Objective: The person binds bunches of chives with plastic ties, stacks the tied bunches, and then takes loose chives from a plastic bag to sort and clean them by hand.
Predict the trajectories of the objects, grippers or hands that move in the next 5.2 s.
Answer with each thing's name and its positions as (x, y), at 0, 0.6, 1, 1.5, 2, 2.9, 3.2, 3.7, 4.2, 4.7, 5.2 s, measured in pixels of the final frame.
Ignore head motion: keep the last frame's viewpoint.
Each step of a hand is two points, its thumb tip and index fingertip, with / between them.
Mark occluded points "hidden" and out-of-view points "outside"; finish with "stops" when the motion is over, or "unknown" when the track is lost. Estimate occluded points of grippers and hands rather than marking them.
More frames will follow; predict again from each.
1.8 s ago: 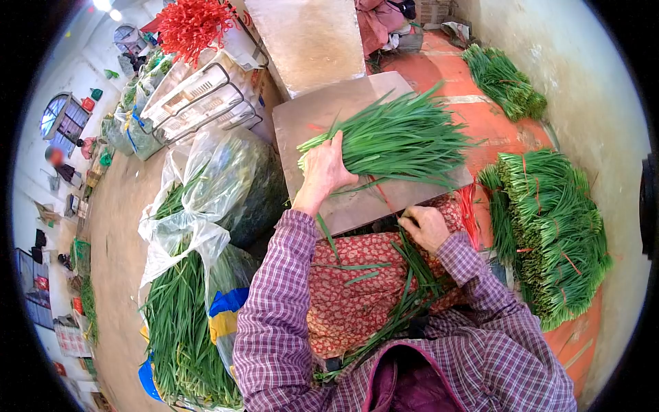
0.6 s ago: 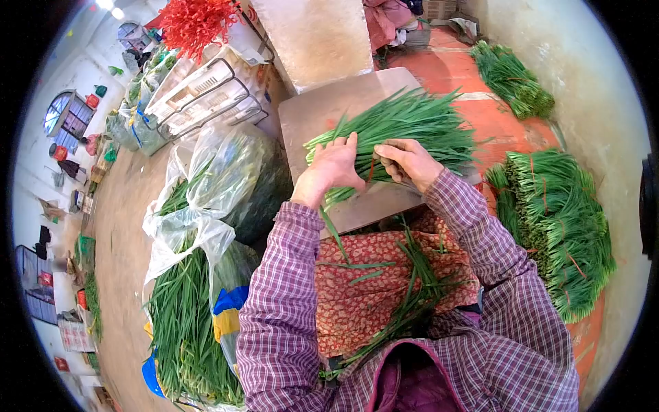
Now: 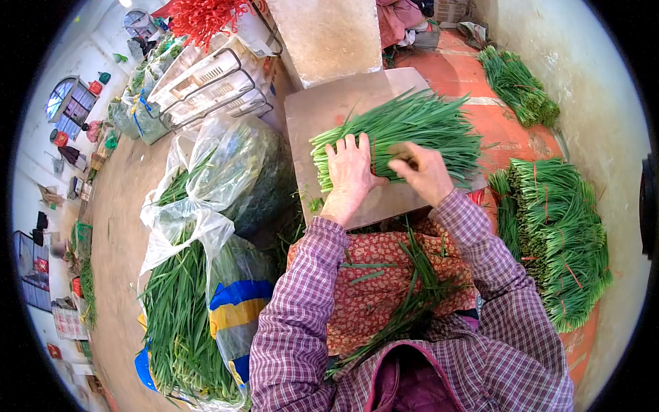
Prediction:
bunch of green chives: (395, 140) (397, 138) (398, 137) (391, 143) (391, 142) (392, 141) (397, 137) (409, 142) (416, 144) (418, 140) (421, 147)
left hand: (381, 181)/(362, 138) (378, 179)/(364, 137) (380, 180)/(363, 138) (314, 198)/(308, 200) (329, 195)/(326, 191) (299, 121)/(288, 124) (347, 123)/(339, 130) (362, 141)/(356, 141) (361, 136)/(357, 144) (360, 119)/(348, 126) (371, 130)/(366, 126)
right hand: (393, 160)/(392, 151) (384, 157)/(384, 150) (373, 154)/(378, 146) (371, 139)/(375, 132) (370, 141)/(376, 135) (372, 148)/(378, 141) (372, 150)/(376, 143) (373, 154)/(376, 145) (373, 159)/(373, 147) (373, 159)/(374, 150) (376, 158)/(379, 149)

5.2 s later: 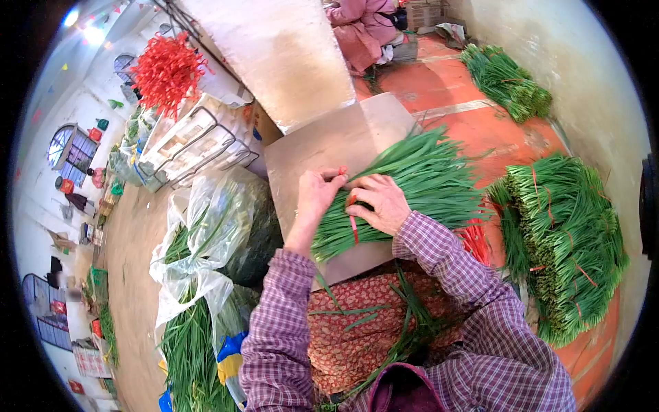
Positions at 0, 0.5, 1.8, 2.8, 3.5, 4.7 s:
bunch of green chives: (396, 192) (389, 196) (389, 199) (396, 195) (392, 198) (381, 199)
left hand: (345, 178)/(340, 174) (343, 189)/(341, 183) (366, 225)/(352, 197) (362, 223)/(350, 197) (364, 224)/(351, 197) (356, 240)/(338, 181)
right hand: (350, 212)/(352, 201) (347, 206)/(357, 199) (409, 174)/(413, 170) (413, 185)/(419, 178) (418, 173)/(419, 171) (358, 182)/(357, 186)

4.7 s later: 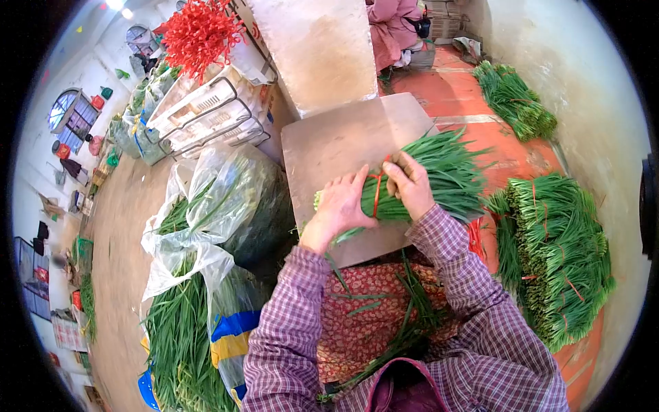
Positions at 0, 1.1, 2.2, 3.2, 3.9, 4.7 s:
bunch of green chives: (404, 185) (386, 199) (384, 211) (384, 212) (364, 198) (342, 231)
red plastic tie: (378, 190) (384, 180) (371, 213) (371, 213) (396, 198) (372, 202)
single chive leaf: hidden hidden hidden (251, 239) (314, 197) (257, 342)
left hand: (373, 224)/(362, 164) (375, 177)/(371, 179) (305, 213)/(300, 208) (320, 221)/(307, 219) (275, 252)/(286, 242) (187, 313)/(184, 296)
right hand: (386, 166)/(384, 170) (384, 140)/(381, 141) (377, 173)/(371, 177) (377, 178)/(371, 180) (414, 150)/(402, 150) (379, 167)/(370, 165)

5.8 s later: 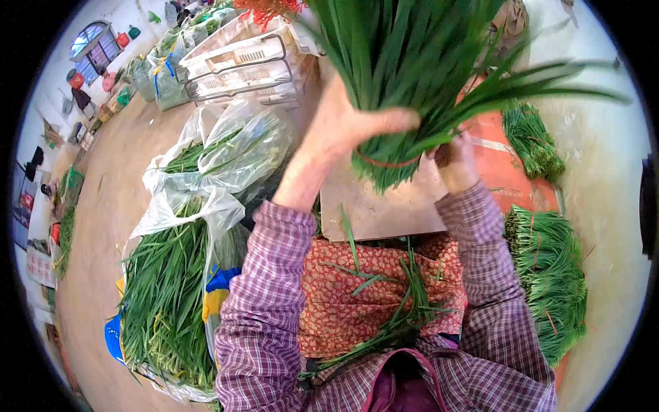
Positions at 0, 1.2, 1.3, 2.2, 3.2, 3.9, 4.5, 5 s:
bunch of green chives: (402, 72) (456, 121) (446, 149) (435, 172) (475, 186) (557, 244) (553, 261) (551, 251)
red plastic tie: (396, 165) (411, 168) (409, 172) (406, 175) (405, 175) (489, 234) (549, 255) (549, 255)
left hand: (421, 124)/(389, 58) (449, 131)/(428, 94) (434, 150)/(400, 107) (401, 204)/(396, 167) (391, 180)/(384, 163) (513, 265)/(510, 229) (481, 249)/(473, 226) (448, 258)/(447, 240)
right hand: (439, 120)/(428, 113) (453, 166)/(444, 160) (436, 171)/(427, 167) (414, 134)/(406, 133) (410, 205)/(406, 201) (528, 253)/(514, 234) (554, 262)/(554, 276) (519, 263)/(536, 250)

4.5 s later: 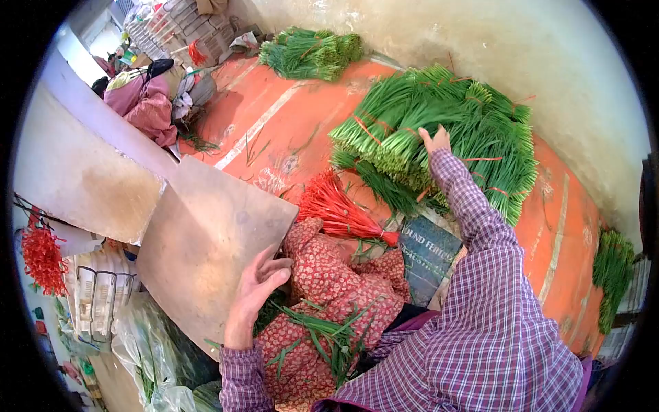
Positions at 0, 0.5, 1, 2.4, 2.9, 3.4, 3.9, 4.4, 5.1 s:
red plastic tie: hidden hidden hidden (230, 262) (209, 267) (179, 291) stops
left hand: (288, 273)/(276, 246) (282, 303)/(275, 279) (270, 332)/(263, 311) (267, 390)/(251, 363) outside unknown
right hand: (418, 126)/(437, 130) (392, 164)/(392, 137) (345, 203)/(344, 194) (199, 240)/(197, 229) (175, 245)/(171, 229) outside outside (146, 408)/(140, 397) outside

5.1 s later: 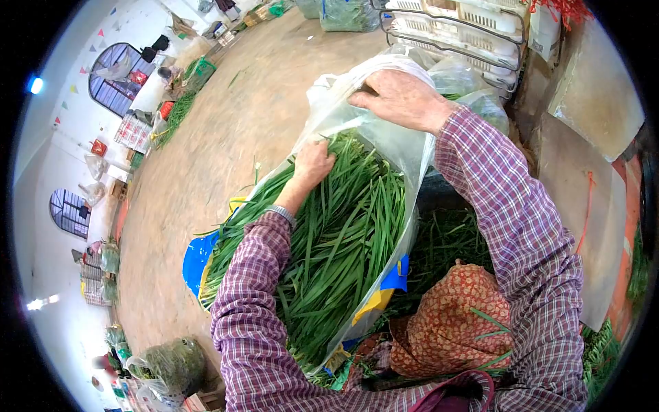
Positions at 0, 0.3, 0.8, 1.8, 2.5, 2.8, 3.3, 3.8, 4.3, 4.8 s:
clear plastic bag with blue and yellow stripes: (324, 232) (325, 226) (328, 228) (305, 267) stops
bunch of green chives: (327, 201) (331, 200) (330, 206) (271, 207) (309, 223) (321, 225) (363, 228) (560, 204) (510, 368) (454, 310)
left hand: (337, 155)/(327, 144) (356, 161)/(327, 142) (369, 194)/(340, 146) (258, 186)/(253, 156) (331, 215)/(318, 167) (322, 193)/(315, 149) (333, 207)/(350, 182) (331, 140)/(336, 132) (491, 350)/(509, 313) (435, 335)/(447, 310)
right hand: (351, 100)/(367, 100) (344, 98)/(372, 101) (363, 108)/(375, 107) (328, 193)/(341, 137) (308, 178)/(343, 124) (350, 173)/(364, 140) (426, 162)/(423, 133) unknown

